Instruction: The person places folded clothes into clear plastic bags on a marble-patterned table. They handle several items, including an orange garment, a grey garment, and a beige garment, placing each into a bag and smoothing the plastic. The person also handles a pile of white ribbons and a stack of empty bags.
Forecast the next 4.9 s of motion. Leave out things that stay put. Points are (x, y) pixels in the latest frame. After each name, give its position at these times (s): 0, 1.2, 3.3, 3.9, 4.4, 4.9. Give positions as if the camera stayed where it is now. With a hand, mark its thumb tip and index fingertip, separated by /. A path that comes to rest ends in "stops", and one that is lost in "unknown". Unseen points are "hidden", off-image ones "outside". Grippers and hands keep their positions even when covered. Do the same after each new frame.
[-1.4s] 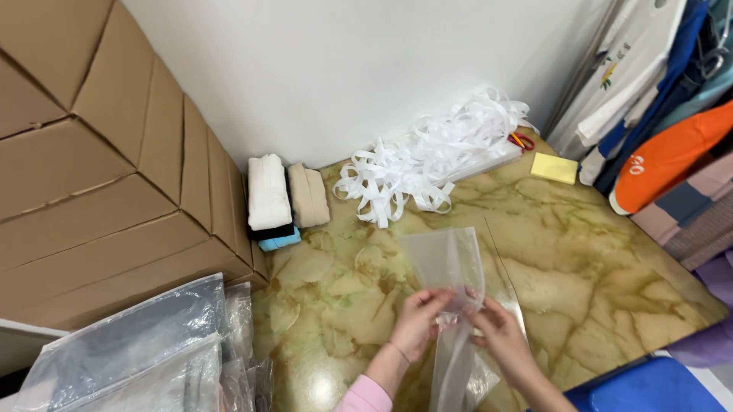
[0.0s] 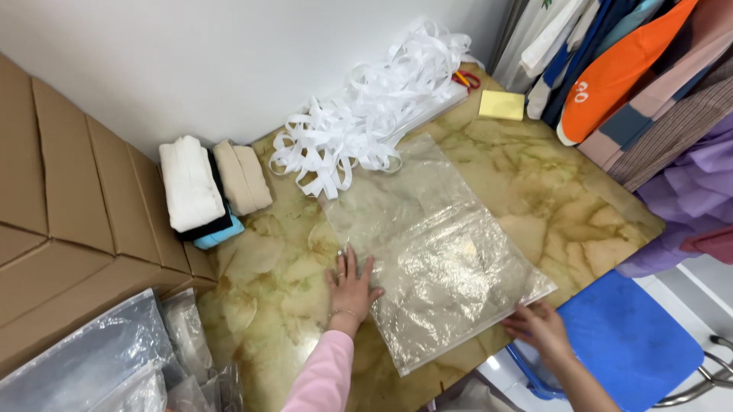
clear plastic zip bag: (433, 250) (432, 235) (422, 227) (422, 227) (422, 227) (424, 240)
folded beige garment: (242, 177) (242, 177) (275, 194) (433, 322) (540, 336) (532, 341)
left hand: (384, 289)/(374, 254) (406, 346)/(405, 345) (342, 307)/(346, 303) (409, 293)/(423, 301) (448, 351)/(438, 329) (440, 341)/(445, 332)
right hand: (517, 300)/(525, 300) (429, 347)/(423, 339) (277, 196)/(289, 203) (434, 314)/(422, 305) (553, 320)/(544, 315) (543, 326)/(535, 319)

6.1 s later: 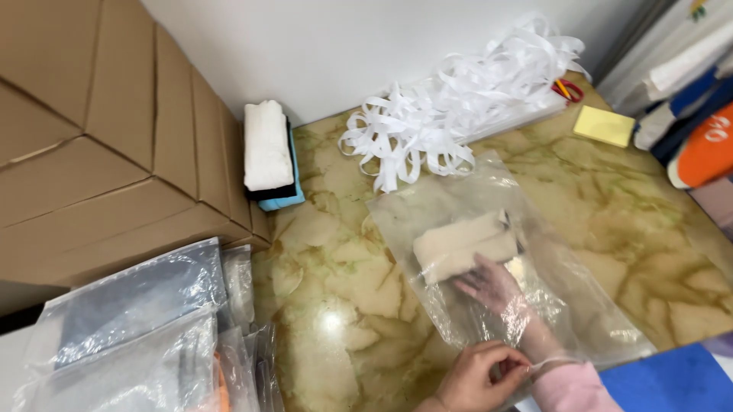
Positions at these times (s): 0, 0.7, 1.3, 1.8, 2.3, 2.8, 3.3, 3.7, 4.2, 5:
clear plastic zip bag: (498, 275) (497, 271) (485, 287) (475, 290) (470, 296) (474, 308) (485, 282) (493, 295) (491, 296) (506, 316)
folded beige garment: (465, 246) (434, 203) (434, 203) (434, 203) (435, 210) (445, 220) (449, 219) (456, 222) (451, 218) (489, 292)
left hand: (527, 370)/(528, 368) (515, 385)/(514, 367) outside outside outside/(427, 384) (636, 399)/(625, 391) (517, 402)/(503, 398) outside (415, 354)/(393, 322) (407, 361)/(409, 362)
right hand: (475, 255)/(469, 256) (460, 217)/(455, 218) outside (508, 396)/outside (613, 381)/(602, 397) (604, 373)/(628, 395) (622, 328)/(642, 342) (634, 347)/(646, 363) (586, 296)/(572, 271) (593, 317)/(587, 320)

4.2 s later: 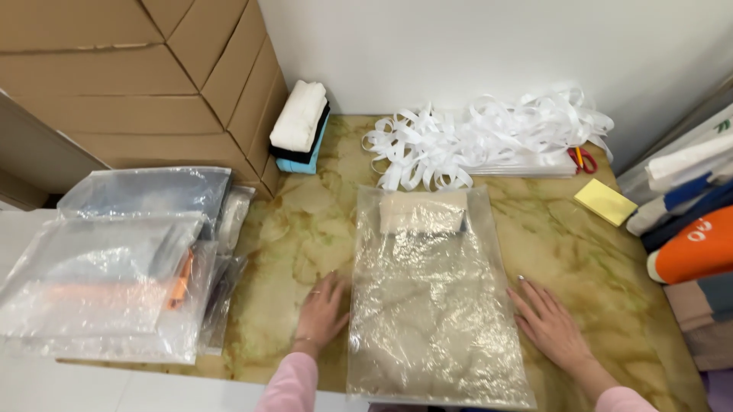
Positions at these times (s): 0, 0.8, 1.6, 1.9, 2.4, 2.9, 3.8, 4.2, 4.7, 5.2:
clear plastic zip bag: (433, 288) (439, 309) (431, 310) (428, 315) (428, 312) (428, 315) (435, 324) (430, 245) (419, 309) (419, 309)
folded beige garment: (424, 212) (432, 284) (428, 304) (428, 304) (428, 304) (428, 304) (433, 308) (425, 237) (416, 283) (416, 283)
left hand: (352, 314)/(344, 280) (338, 306)/(339, 307) (411, 288)/(389, 252) (413, 290)/(391, 258) (412, 285)/(392, 257) (412, 284)/(390, 258) (363, 264)/(357, 267) (331, 252)/(336, 252) (349, 340)/(354, 318) (412, 300)/(400, 266)
right hand: (514, 317)/(508, 288) (516, 342)/(513, 347) (451, 292)/(465, 258) (421, 302)/(426, 270) (422, 298)/(426, 266) (450, 285)/(459, 260) (499, 274)/(507, 274) (541, 265)/(542, 262) (521, 335)/(513, 315) (416, 297)/(426, 264)

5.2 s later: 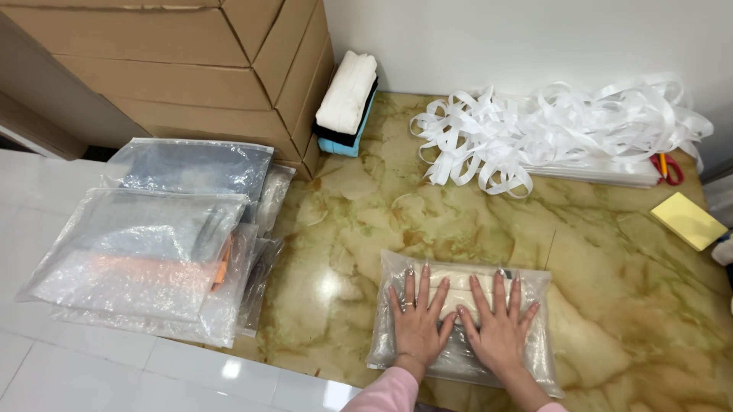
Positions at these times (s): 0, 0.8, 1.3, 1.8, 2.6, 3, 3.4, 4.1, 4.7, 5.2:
clear plastic zip bag: (463, 323) (463, 326) (462, 327) (306, 256) (197, 185) (178, 174) stops
folded beige garment: (458, 293) (458, 293) (458, 296) (305, 216) (191, 153) (183, 150) stops
pile of white ribbons: (552, 132) (552, 132) (552, 132) (552, 132) (552, 132) (552, 132) (552, 132) (552, 132) (559, 120) (523, 126)
left hand: (457, 314)/(448, 277) (388, 296)/(357, 284) (376, 298)/(374, 300) (163, 232)/(160, 238) (100, 160)/(101, 159) (244, 258)/(245, 240) (402, 256)/(407, 247) (550, 186)/(559, 165) (544, 155)/(544, 112) (512, 146)/(480, 121)
right hand: (460, 309)/(474, 276) (542, 324)/(568, 308) (537, 310)/(535, 306) (414, 233)/(416, 224) (257, 169)/(260, 171) (372, 237)/(371, 237) (522, 272)/(520, 273) (693, 186)/(706, 187) (673, 121)/(681, 110) (527, 123)/(517, 99)

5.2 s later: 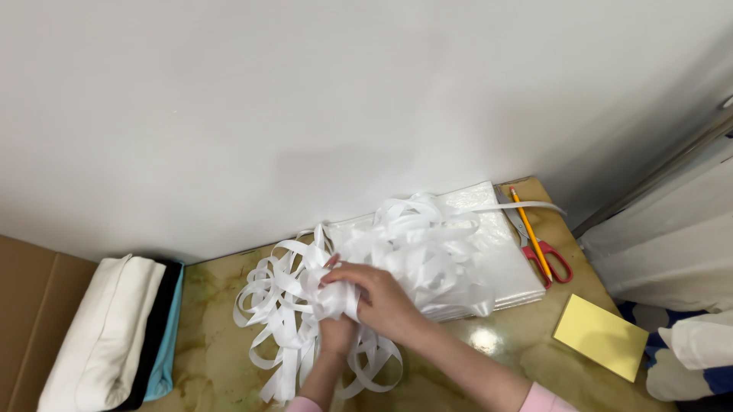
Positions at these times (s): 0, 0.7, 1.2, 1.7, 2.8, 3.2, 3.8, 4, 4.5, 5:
pile of white ribbons: (366, 275) (342, 271) (337, 283) (328, 300) (337, 303) stops
clear plastic zip bag: (487, 246) (487, 246) (462, 247) (566, 354) outside outside outside outside outside outside
left hand: (367, 299)/(317, 278) (287, 324)/(271, 290) (384, 380)/(393, 312) outside/(378, 390) outside outside outside outside outside outside
right hand: (351, 307)/(323, 282) (508, 266)/(533, 269) (510, 228)/(517, 235) outside outside outside outside outside outside outside

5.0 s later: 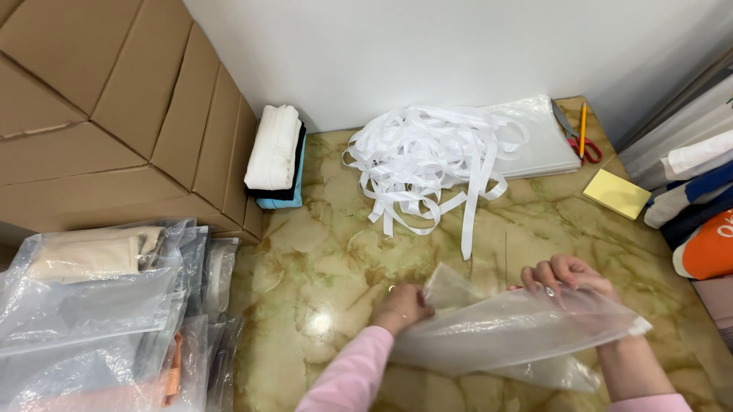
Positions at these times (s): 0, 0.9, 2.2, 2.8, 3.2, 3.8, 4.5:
clear plastic zip bag: (510, 330) (435, 218) (436, 226) (438, 232) (438, 232) (449, 230) (435, 251)
left hand: (433, 313)/(425, 307) (368, 140)/(361, 147) (389, 306)/(370, 288) (518, 335)/(519, 332) (516, 328)/(515, 325) (385, 334)/(381, 335) (307, 246)/(310, 246)
right hand: (567, 282)/(574, 289) (537, 272)/(532, 265) (556, 307)/(548, 298) (536, 340)/(528, 327) (538, 335)/(532, 327) (559, 324)/(558, 315) (405, 287)/(398, 275)

